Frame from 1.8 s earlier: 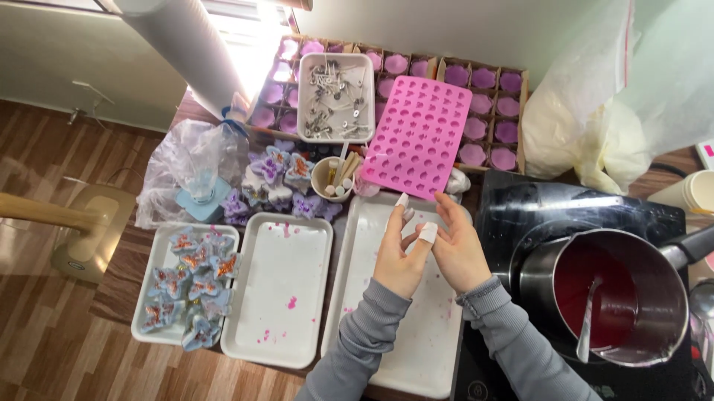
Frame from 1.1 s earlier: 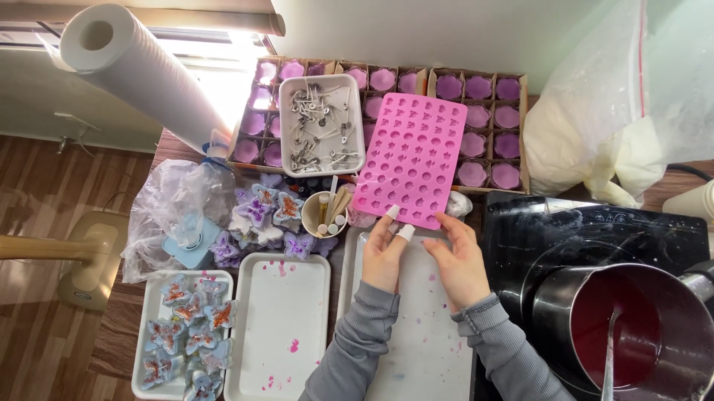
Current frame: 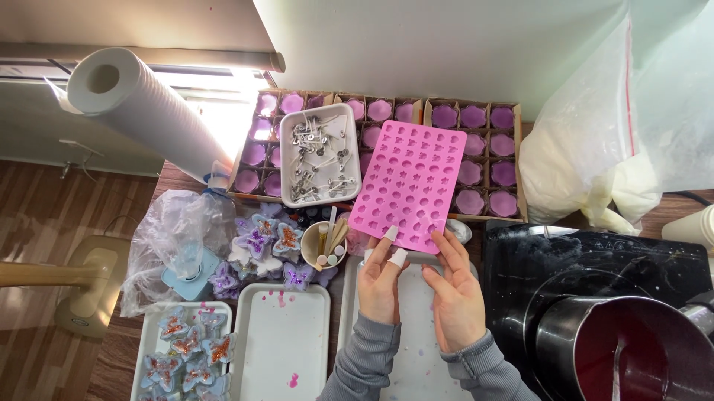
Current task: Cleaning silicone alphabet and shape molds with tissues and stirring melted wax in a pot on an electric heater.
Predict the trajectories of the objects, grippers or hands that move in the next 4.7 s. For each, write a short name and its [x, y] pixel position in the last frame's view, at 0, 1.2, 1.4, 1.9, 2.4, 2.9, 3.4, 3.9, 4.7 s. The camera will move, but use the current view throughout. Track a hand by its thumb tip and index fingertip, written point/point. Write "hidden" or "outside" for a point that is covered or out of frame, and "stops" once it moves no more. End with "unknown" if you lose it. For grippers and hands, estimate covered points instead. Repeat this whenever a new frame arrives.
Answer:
pink silicone shape mold: [408, 186] [392, 339] stops
crumpled white tissue: [459, 231] [459, 231] [459, 231] [459, 231] [459, 231] [459, 231] [454, 230] [448, 244] [398, 359]
left hand: [399, 256]/[394, 229] outside/[380, 392] outside outside/[377, 387] outside/[382, 348] [419, 331]/[415, 294] [442, 241]/[452, 224] [435, 256]/[430, 238] [364, 345]/[362, 333]
right hand: [426, 273]/[433, 233] outside/[439, 395] outside/[437, 399] outside/[429, 379] [409, 390]/[407, 335] [432, 333]/[437, 292] [445, 311]/[451, 278] [447, 313]/[465, 269] [417, 350]/[410, 342]

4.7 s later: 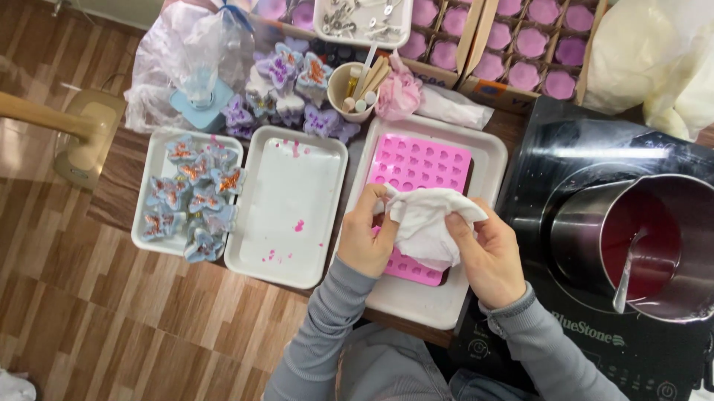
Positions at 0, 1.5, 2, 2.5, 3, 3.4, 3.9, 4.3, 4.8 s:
pink silicone shape mold: [414, 200] [419, 217] [409, 203] [417, 220] [419, 216] [427, 218] [418, 227] [422, 225] [415, 225]
crumpled white tissue: [430, 223] [449, 235] [408, 263] [436, 242] [416, 274] [435, 246] [426, 244] [459, 213] [419, 246]
left hand: [395, 209]/[394, 199] [402, 227]/[403, 208] [393, 225]/[403, 200] [392, 223]/[406, 203] [380, 224]/[395, 204] [398, 227]/[410, 208] [403, 234]/[406, 199] [404, 234]/[408, 202] [402, 235]/[400, 202]
right hand: [450, 217]/[442, 212] [458, 238]/[467, 231] [416, 285]/[406, 254] [435, 246]/[437, 233] [433, 292]/[422, 259] [448, 250]/[452, 224] [436, 259]/[424, 217] [461, 216]/[455, 191] [431, 257]/[424, 228]

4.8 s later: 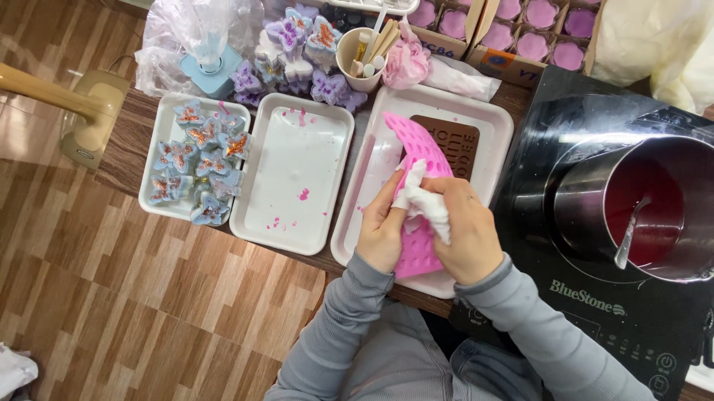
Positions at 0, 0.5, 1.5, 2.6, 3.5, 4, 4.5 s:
pink silicone shape mold: [418, 192] [409, 183] [416, 208] [417, 197] [442, 160] [448, 186] [375, 177]
crumpled white tissue: [424, 202] [435, 207] [433, 193] [523, 156] [478, 210] [484, 195] [411, 242]
left hand: [406, 200]/[404, 170] [378, 180]/[382, 153] [404, 200]/[412, 171] [385, 214]/[381, 160] [426, 204]/[422, 157] [457, 234]/[452, 175] [329, 180]/[374, 158]
right hand: [434, 216]/[428, 185] [443, 223]/[434, 171] [439, 215]/[428, 172] [538, 158]/[532, 144] [476, 193]/[459, 150] [471, 166]/[457, 136] [422, 271]/[388, 233]

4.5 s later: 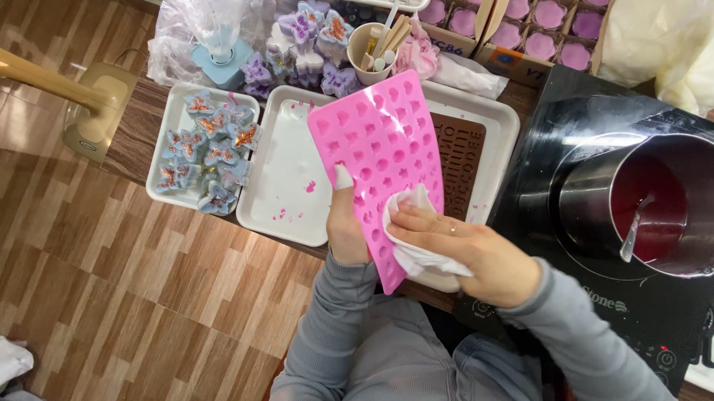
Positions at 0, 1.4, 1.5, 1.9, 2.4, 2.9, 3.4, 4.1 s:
pink silicone shape mold: [382, 169] [421, 189] [433, 198] [405, 186] [373, 149] [366, 174] [375, 178] [363, 167]
crumpled white tissue: [417, 234] [465, 136] [438, 153] [451, 138] [401, 213] [443, 208] [454, 208] [457, 207]
left hand: [337, 171]/[381, 151] [373, 170]/[417, 145] [383, 180]/[418, 155] [370, 188]/[396, 168] [323, 151]/[353, 127] [328, 151]/[338, 134] [363, 149]/[360, 114] [347, 171]/[317, 122]
right hand: [427, 263]/[395, 223] [477, 180]/[501, 114] [433, 187]/[401, 144] [459, 174]/[447, 129] [417, 256]/[379, 218] [454, 200]/[461, 199] [457, 210]/[452, 177] [464, 202]/[457, 181]

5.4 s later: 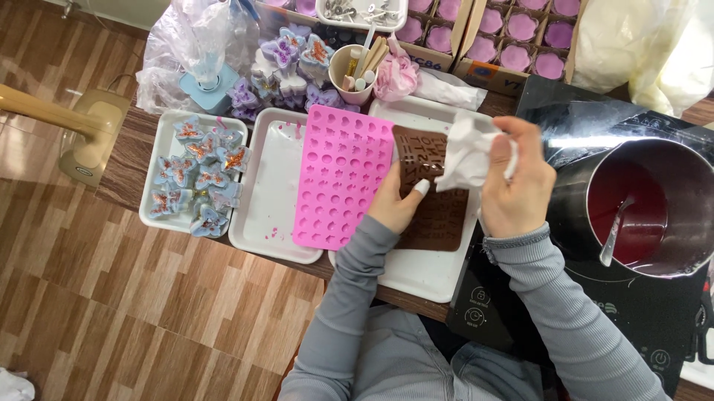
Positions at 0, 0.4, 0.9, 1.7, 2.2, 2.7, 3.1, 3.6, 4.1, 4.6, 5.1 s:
brown silicone alphabet mold: [431, 192] [442, 208] [407, 147] [440, 206] [432, 215] [431, 228] [429, 220] [431, 224] [427, 218] [430, 218] [413, 192]
crumpled white tissue: [469, 154] [427, 148] [410, 192] [431, 154] [458, 152] [422, 173] [415, 183] [468, 138] [432, 170] [424, 174] [509, 129]
left hand: [428, 184]/[422, 157] [424, 186]/[432, 151] [375, 166]/[384, 137] [413, 195]/[419, 156] [409, 197]/[414, 153] [411, 209]/[421, 171] [402, 206]/[411, 172] [409, 212]/[420, 168] [407, 209]/[419, 170] [407, 204]/[419, 161] [367, 180]/[381, 146]
right hand: [491, 139]/[493, 131] [474, 133]/[484, 84] [428, 207]/[402, 176] [444, 187]/[425, 142] [472, 169]/[464, 131] [433, 187]/[409, 161] [430, 191]/[419, 157] [474, 154]/[456, 117] [437, 183]/[419, 159] [442, 177]/[421, 151] [504, 137]/[505, 108]

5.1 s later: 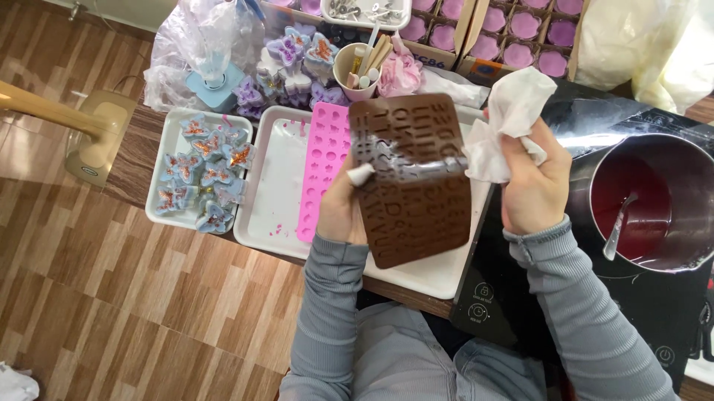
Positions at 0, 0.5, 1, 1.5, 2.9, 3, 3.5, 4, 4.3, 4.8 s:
brown silicone alphabet mold: [412, 178] [401, 166] [383, 165] [361, 159] [403, 169] [407, 169] [406, 173] [414, 171] [410, 171] [411, 163]
crumpled white tissue: [508, 120] [417, 153] [397, 203] [427, 201] [445, 106] [443, 106] [425, 132] [461, 63] [476, 78] [486, 70]
left hand: [366, 175]/[379, 141] [380, 171]/[409, 150] [334, 165]/[368, 143] [325, 158]/[355, 135] [360, 148]/[389, 130] [363, 147]/[390, 131] [370, 146]/[394, 136] [387, 145]/[402, 138] [404, 162]/[404, 138] [399, 162]/[395, 136]
right hand: [503, 129]/[504, 99] [458, 168]/[440, 118] [436, 239]/[387, 199] [483, 232]/[413, 209] [468, 122]/[478, 98] [459, 126]/[468, 109] [429, 156]/[416, 136] [464, 78]/[469, 70] [467, 100]/[464, 88] [472, 98]/[471, 75]

